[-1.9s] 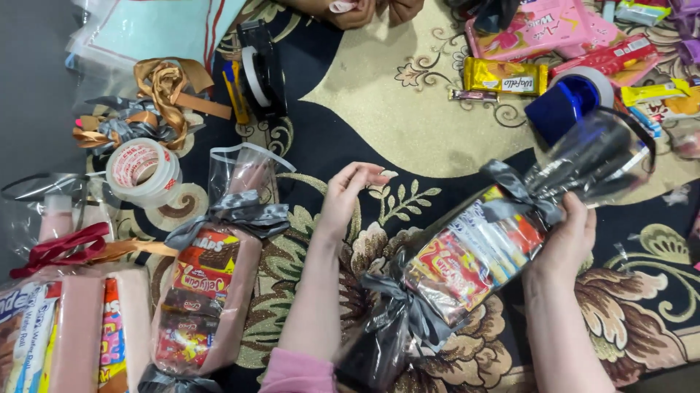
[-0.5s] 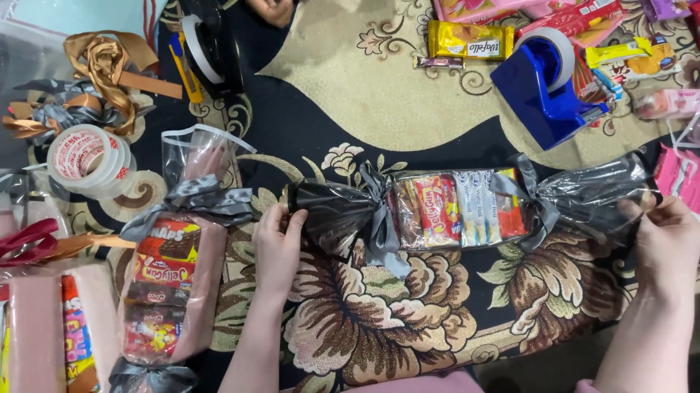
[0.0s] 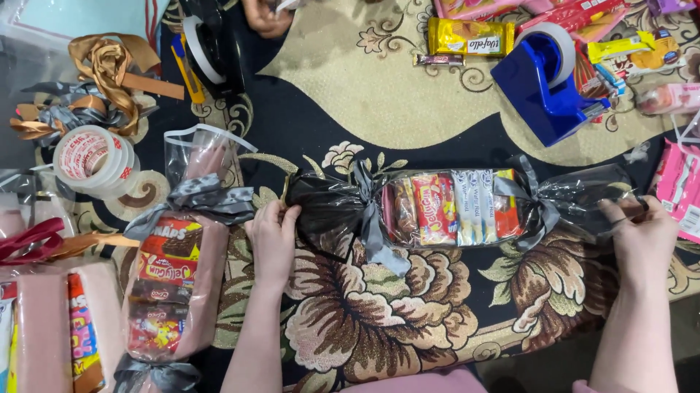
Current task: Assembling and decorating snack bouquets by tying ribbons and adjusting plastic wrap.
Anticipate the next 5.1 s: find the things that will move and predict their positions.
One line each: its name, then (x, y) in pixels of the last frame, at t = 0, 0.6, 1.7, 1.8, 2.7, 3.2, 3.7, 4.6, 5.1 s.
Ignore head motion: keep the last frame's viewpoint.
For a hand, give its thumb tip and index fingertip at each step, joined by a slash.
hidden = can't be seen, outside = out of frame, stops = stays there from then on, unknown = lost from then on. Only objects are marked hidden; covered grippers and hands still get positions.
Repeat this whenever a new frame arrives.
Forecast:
black snack bouquet with gray ribbons: (456, 207) (453, 206) (431, 217) (435, 219) (435, 221) (426, 210) (424, 204) (428, 203) (431, 205)
left hand: (296, 207)/(292, 216) (434, 244)/(401, 164) (387, 237)/(381, 231) (378, 224)/(375, 238) (368, 246)/(371, 233) (392, 192)/(375, 164) (387, 165)/(384, 145) (383, 151)/(379, 137) (127, 227)/(114, 226)
right hand: (603, 201)/(619, 207) (517, 201)/(488, 174) (460, 210)/(476, 192) (462, 222)/(480, 198) unknown

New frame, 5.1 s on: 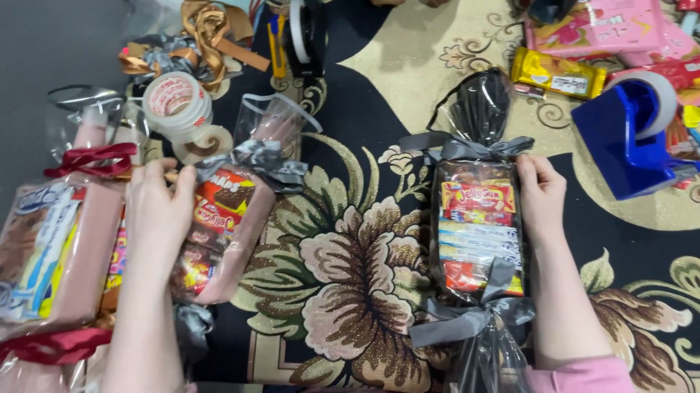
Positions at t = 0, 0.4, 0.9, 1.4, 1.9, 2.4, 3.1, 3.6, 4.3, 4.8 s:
pink snack bouquet with gray ribbons: (217, 233) (216, 233) (327, 214) (376, 210) (382, 212) (391, 207) (390, 211) (392, 213) (384, 214) (388, 209)
left hand: (192, 168)/(180, 165) (204, 223)/(193, 224) (304, 207)/(295, 205) (341, 164)/(332, 187) (357, 149)/(365, 148) (360, 145)/(366, 146) (355, 143)/(361, 147) (354, 145)/(363, 148) (340, 182)/(346, 182) (354, 251)/(360, 248)
right hand: (523, 158)/(512, 165) (519, 158)/(510, 167) (518, 156)/(509, 165) (522, 156)/(515, 171) (521, 157)/(513, 169) (521, 157)/(516, 166) (427, 162)/(426, 150) (410, 158)/(415, 146) (511, 179)/(515, 152) (512, 175)/(512, 155)

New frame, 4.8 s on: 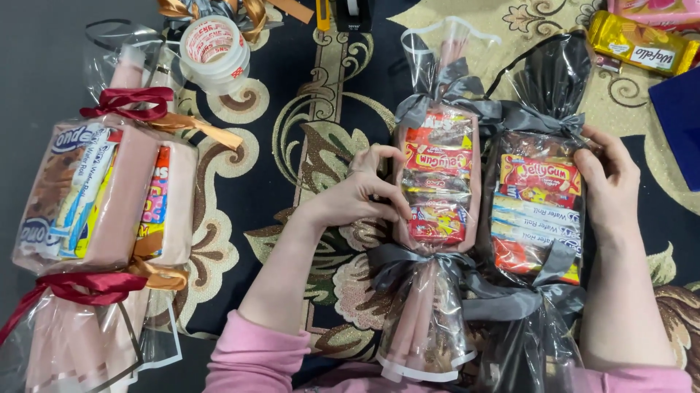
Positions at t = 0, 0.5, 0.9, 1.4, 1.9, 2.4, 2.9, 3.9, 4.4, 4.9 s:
black snack bouquet with gray ribbons: (537, 206) (537, 205) (535, 208) (534, 209) (536, 209) (551, 216) (549, 216) (552, 219) (538, 223) (545, 217)
left hand: (400, 220)/(408, 218) (407, 216)/(404, 216) (413, 194)/(401, 156) (416, 114)/(416, 123) (416, 99)/(427, 111) (409, 103)/(428, 106) (408, 105)/(430, 107) (546, 124)/(557, 111) (611, 153)/(626, 122) (628, 77)/(616, 80)
right hand: (580, 154)/(582, 133) (581, 153)/(583, 133) (577, 153)/(578, 137) (609, 140)/(609, 145) (598, 147)/(585, 152) (637, 149)/(621, 143) (640, 150)/(622, 146) (651, 153)/(637, 143) (624, 159)/(614, 147) (625, 153)/(612, 138)

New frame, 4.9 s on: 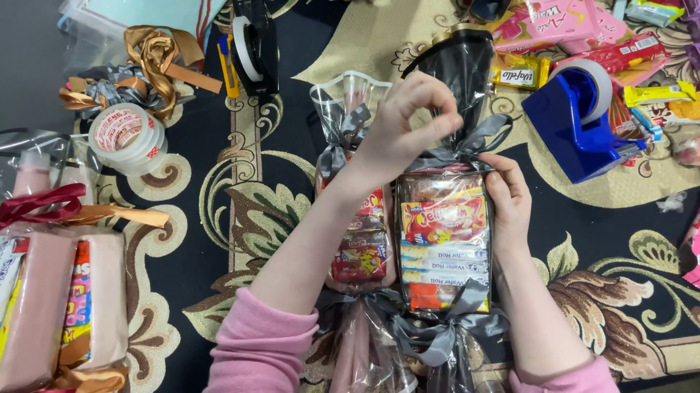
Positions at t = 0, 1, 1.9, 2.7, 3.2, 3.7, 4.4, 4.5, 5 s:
black snack bouquet with gray ribbons: (444, 240) (446, 240) (446, 229) stops
left hand: (457, 121)/(451, 124) (438, 141)/(441, 134) (464, 128)/(467, 133) (473, 137)/(469, 135) (434, 147)/(435, 147) (416, 119)/(410, 119) (474, 160)/(474, 155) (471, 159)/(471, 155) (467, 154)/(476, 137)
right hand: (489, 174)/(482, 160) (487, 173)/(477, 159) (492, 140)/(486, 145) (484, 147)/(487, 143) (497, 141)/(499, 144) (500, 141)/(500, 147) (491, 150)/(495, 161) (492, 151)/(496, 167) (511, 152)/(508, 173)

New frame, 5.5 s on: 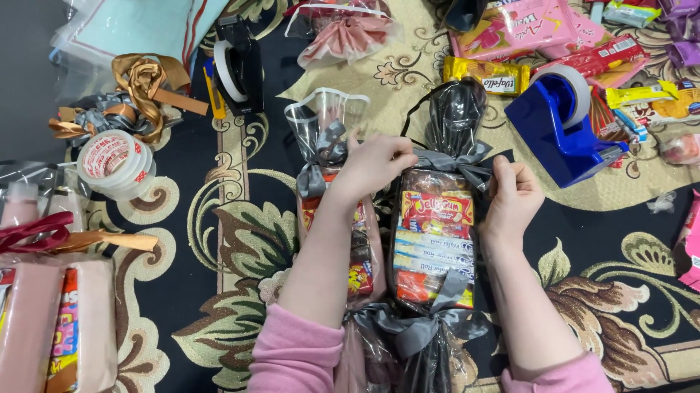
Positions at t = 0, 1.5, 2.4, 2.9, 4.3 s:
left hand: (417, 163)/(410, 169) (439, 338)/(415, 304) (394, 338)/(414, 326) (411, 330)/(417, 316) (390, 296)/(388, 285)
right hand: (498, 158)/(495, 181) (509, 182)/(497, 177) (492, 291)/(492, 295) (488, 288)/(484, 268) (460, 327)/(450, 317)

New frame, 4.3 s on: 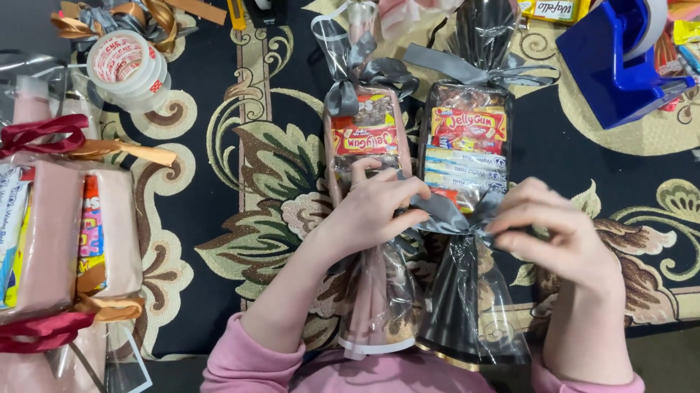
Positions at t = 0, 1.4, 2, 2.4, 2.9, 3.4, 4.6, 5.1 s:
black snack bouquet with gray ribbons: (466, 151) (463, 157) (463, 157) (463, 157) (463, 157) (463, 157) (467, 158) (466, 165)
left hand: (425, 213)/(423, 203) (323, 94)/(327, 96) (310, 85)/(314, 77) (305, 84)/(313, 86) (301, 97)/(304, 82) (310, 86)/(323, 68) (420, 67)/(434, 52) (403, 80)/(403, 103)
right hand: (499, 242)/(489, 232) (546, 80)/(546, 72) (406, 84)/(400, 80) (377, 84)/(386, 80) (390, 89)/(401, 85) (388, 56)/(369, 30) (544, 69)/(538, 73) (549, 77)/(551, 47)

